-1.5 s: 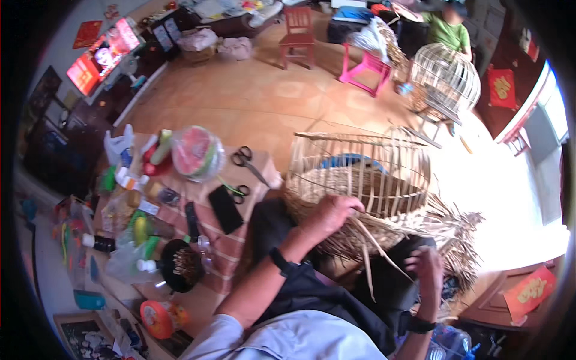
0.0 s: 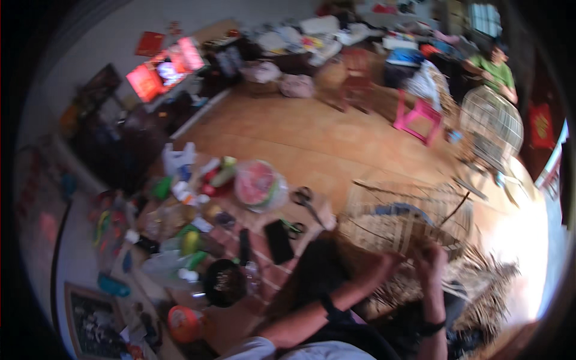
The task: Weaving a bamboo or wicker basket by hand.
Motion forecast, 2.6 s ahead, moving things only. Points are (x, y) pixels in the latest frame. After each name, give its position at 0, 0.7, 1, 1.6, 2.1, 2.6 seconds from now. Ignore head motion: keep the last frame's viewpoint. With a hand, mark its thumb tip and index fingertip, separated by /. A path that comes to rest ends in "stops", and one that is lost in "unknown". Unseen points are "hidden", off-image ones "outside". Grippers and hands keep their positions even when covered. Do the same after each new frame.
flat straw weaving strip: (412, 256) (408, 253) (406, 260) (409, 258) (416, 253) (413, 268)
right hand: (410, 250)/(414, 248) (412, 253)/(416, 254) (409, 258)/(411, 259) (409, 266)/(418, 257) (430, 252)/(439, 250) (412, 274)/(421, 268)

